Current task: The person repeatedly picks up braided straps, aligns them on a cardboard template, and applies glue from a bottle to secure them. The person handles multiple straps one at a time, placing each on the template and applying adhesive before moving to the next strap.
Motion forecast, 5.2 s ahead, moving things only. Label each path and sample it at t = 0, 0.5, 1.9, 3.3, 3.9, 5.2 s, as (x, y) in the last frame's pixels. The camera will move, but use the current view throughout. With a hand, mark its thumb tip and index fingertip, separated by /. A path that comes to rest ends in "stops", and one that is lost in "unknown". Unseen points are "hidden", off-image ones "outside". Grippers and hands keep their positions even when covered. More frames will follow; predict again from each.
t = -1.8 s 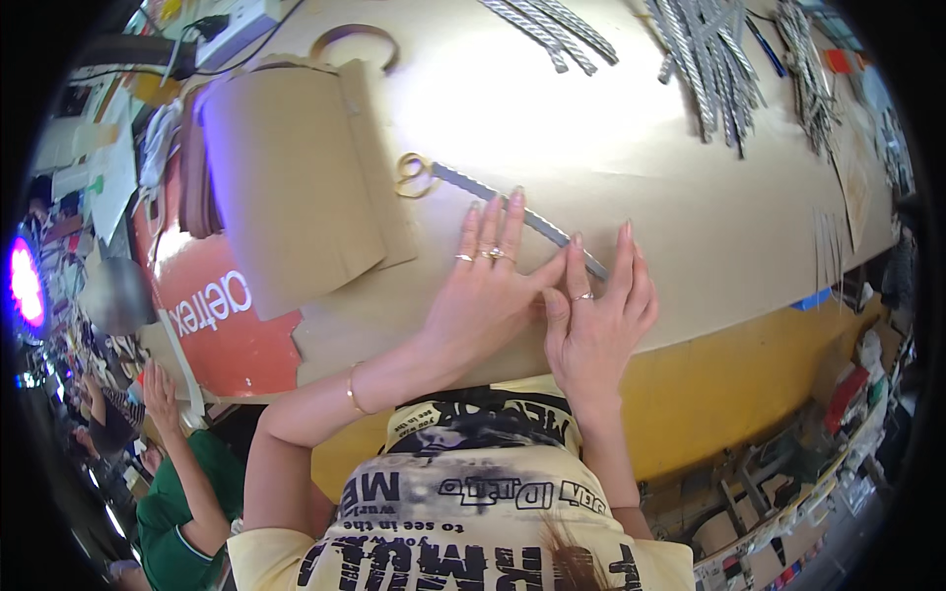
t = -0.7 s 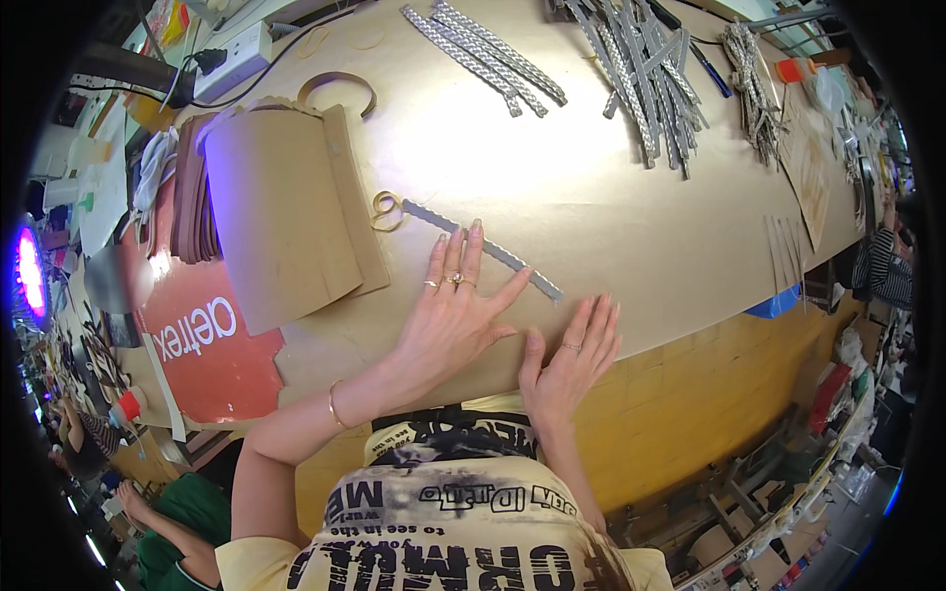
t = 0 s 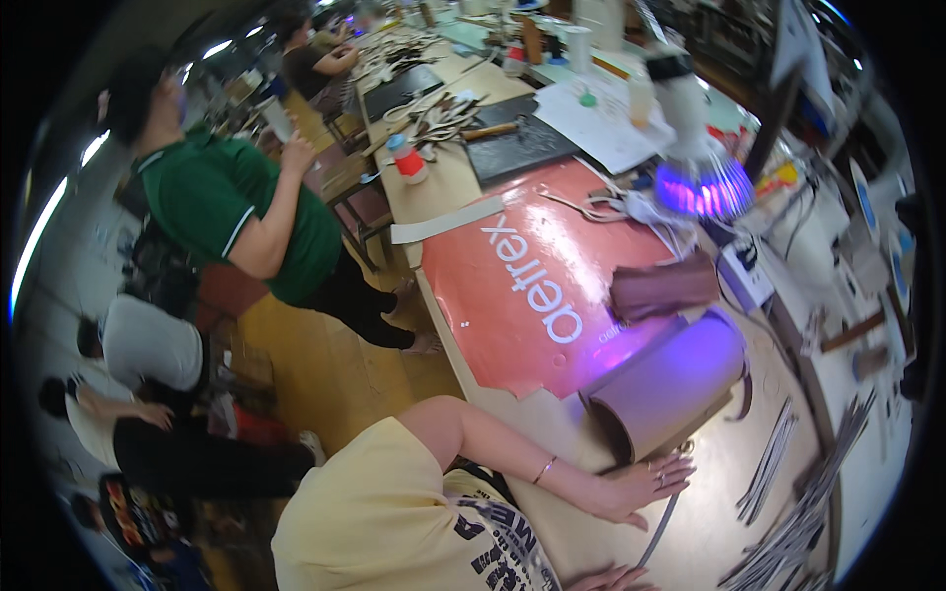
silver braided strap with grey backing: (667, 516) (674, 514) outside hidden hidden hidden
silver braided strap: hidden hidden hidden (673, 507) (649, 551) (651, 536)
left hand: (640, 531)/(686, 479) (637, 548)/(682, 514) (584, 538)/(625, 519) (614, 567)/(664, 547) (618, 566)/(660, 542) (589, 547)/(636, 522)
right hand: (624, 565)/(649, 569) (647, 541)/(655, 553) outside (671, 541)/(670, 539) (648, 580)/(654, 576) (653, 560)/(652, 566)

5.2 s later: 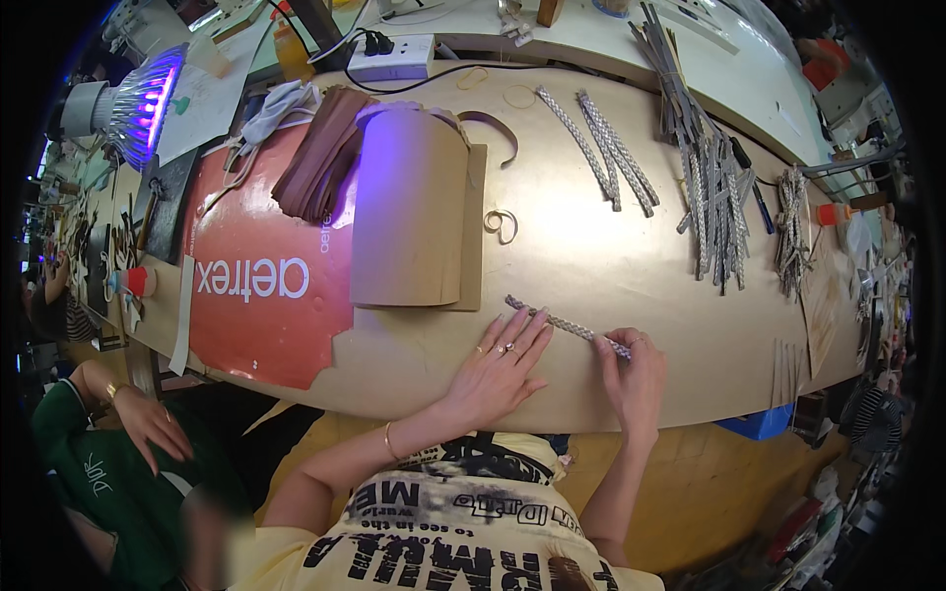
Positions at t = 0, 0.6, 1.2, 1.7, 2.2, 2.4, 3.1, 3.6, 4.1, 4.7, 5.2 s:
silver braided strap: (569, 327) (570, 328) (572, 340) (575, 340) (579, 341) (582, 348) (572, 336) stops
grey backing strip: hidden hidden hidden hidden hidden hidden (666, 343) (558, 370) (567, 336) stops
left hand: (541, 384)/(547, 328) (538, 371)/(545, 316) (534, 395)/(543, 337) (526, 386)/(536, 333) (543, 393)/(555, 333) (557, 390)/(566, 330) (548, 407)/(562, 369) (521, 363)/(527, 347) (514, 357)/(516, 324) stops
right hand: (603, 337)/(612, 339) (612, 344)/(617, 340) (665, 359)/(674, 351) (771, 352)/(778, 360) (777, 356)/(767, 350) (765, 323)/(762, 322) (673, 350)/(671, 349) (539, 357)/(544, 354) (545, 323)/(548, 333) stops

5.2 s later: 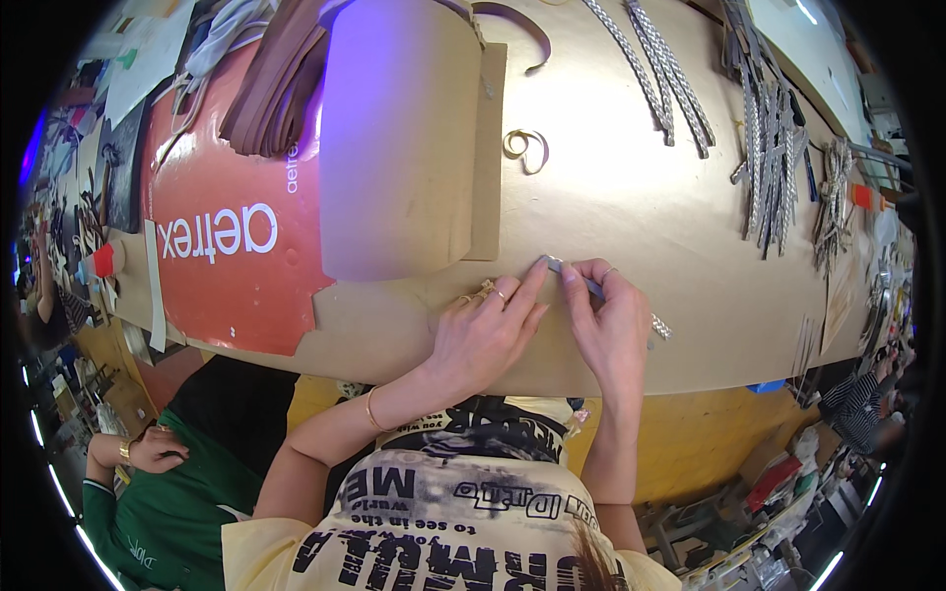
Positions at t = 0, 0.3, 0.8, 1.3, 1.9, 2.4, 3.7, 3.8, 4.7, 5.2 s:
left hand: (534, 311)/(540, 263) (540, 305)/(545, 259) (540, 299)/(537, 258) (537, 301)/(536, 259) (550, 325)/(563, 264) (550, 327)/(578, 276) (583, 356)/(615, 301) (583, 357)/(616, 302) (596, 367)/(618, 302) (602, 373)/(633, 315)
right hand: (572, 268)/(572, 278) (570, 267)/(571, 279) (588, 280)/(593, 292) (587, 277)/(590, 290) (618, 301)/(619, 312) (621, 304)/(623, 312) (645, 327)/(645, 336) (645, 327)/(646, 337) (657, 338)/(658, 341) (654, 333)/(653, 338)

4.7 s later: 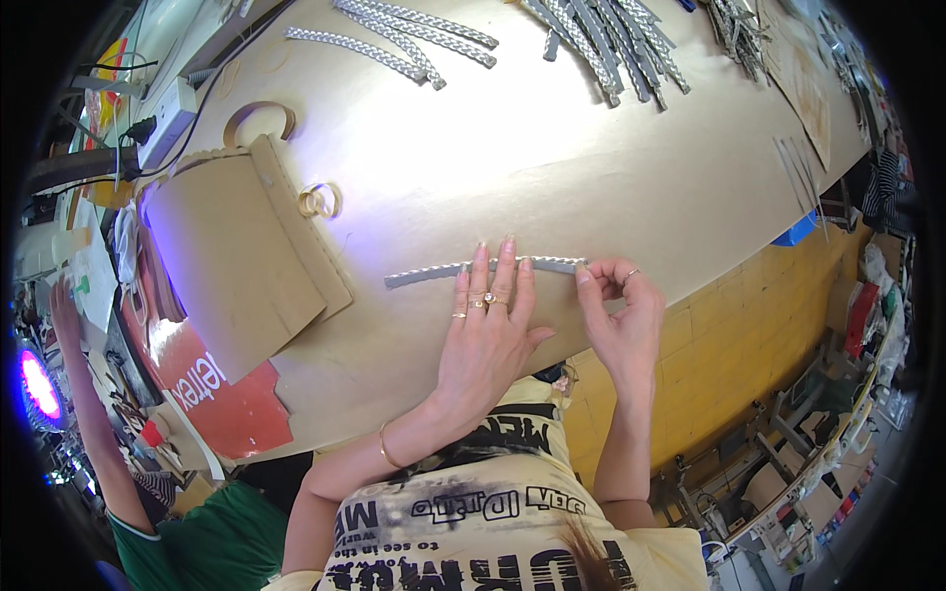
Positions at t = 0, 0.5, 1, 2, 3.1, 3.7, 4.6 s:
silver braided strap: (489, 263) (489, 263) (487, 264) (508, 240) (501, 241) (487, 250) (501, 271)
grey backing strip: (489, 267) (489, 268) (487, 267) (509, 243) (501, 244) (488, 253) (502, 273)
left hand: (545, 333)/(521, 261) (554, 337)/(545, 264) (558, 333)/(558, 265) (484, 305)/(419, 244) (476, 306)/(434, 248) (471, 307)/(415, 252) (457, 320)/(422, 261)
right hand: (584, 273)/(589, 275) (580, 269)/(586, 274) (580, 277)/(588, 284) (581, 276)/(601, 248) (502, 289)/(519, 227) (514, 283)/(520, 247) (560, 332)/(591, 288)

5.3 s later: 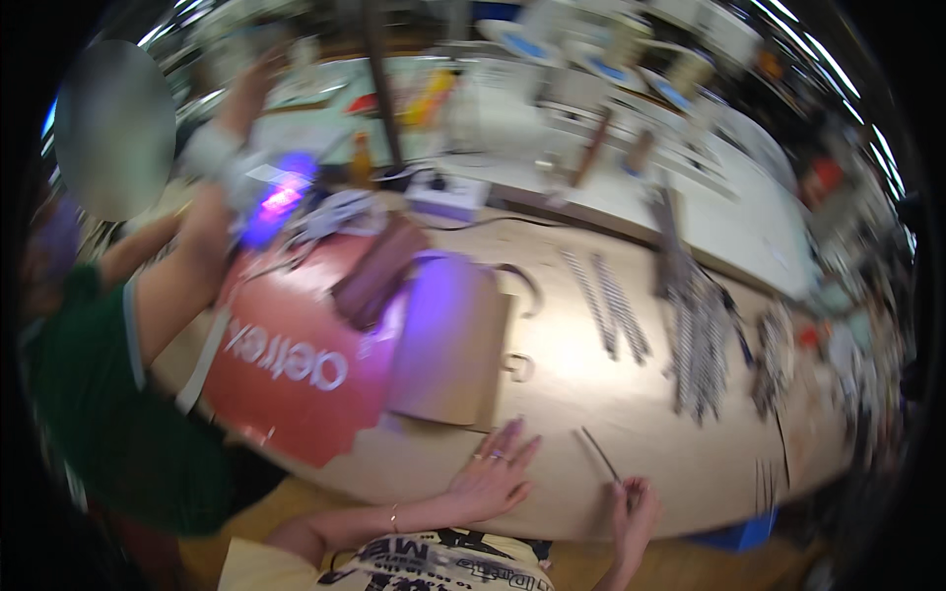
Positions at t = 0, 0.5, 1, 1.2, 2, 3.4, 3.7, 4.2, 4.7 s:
silver braided strap: (603, 458) (730, 452) (734, 378) stops
grey backing strip: (603, 458) (730, 452) (734, 378) stops
silver braided strap: (588, 297) (588, 297) (588, 297) (588, 297) (588, 297) (588, 297) (589, 295) (588, 429) (566, 424)
grey backing strip: hidden hidden hidden hidden hidden (633, 422) (653, 433) (658, 442) (577, 444)
left hand: (531, 483)/(531, 434) (512, 482)/(520, 436) (513, 482)/(519, 437) (514, 482)/(521, 438) (542, 479)/(547, 434) (572, 428)/(583, 392) (591, 337)/(602, 316) (562, 387)/(560, 371) (534, 444)/(543, 401)
right hand: (618, 487)/(627, 483) (726, 470)/(727, 475) (745, 409)/(756, 407) (747, 463)/(756, 463) (763, 417)/(767, 419) (635, 437)/(636, 429) (652, 441)/(648, 447) (660, 448)/(647, 459) (587, 442)/(582, 452)

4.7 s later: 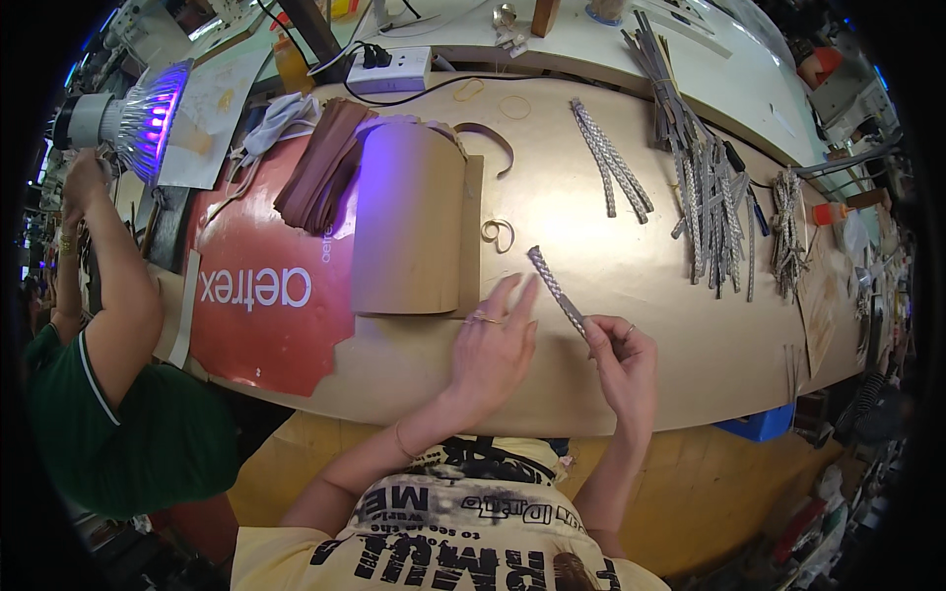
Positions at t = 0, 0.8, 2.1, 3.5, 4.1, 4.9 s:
silver braided strap: (563, 300) (595, 344) (576, 315) (556, 300) hidden hidden
grey backing strip: (581, 324) (608, 312) (576, 322) (563, 311) hidden hidden
left hand: (532, 328)/(533, 275) (571, 356)/(576, 309) (535, 356)/(536, 312) (533, 332)/(538, 293) (573, 334)/(578, 296) (582, 327)/(583, 296)
right hand: (593, 321)/(588, 333) (610, 313)/(606, 320) (557, 301)/(561, 312) (579, 313)/(584, 329) (591, 310)/(601, 321) (595, 301)/(601, 319)

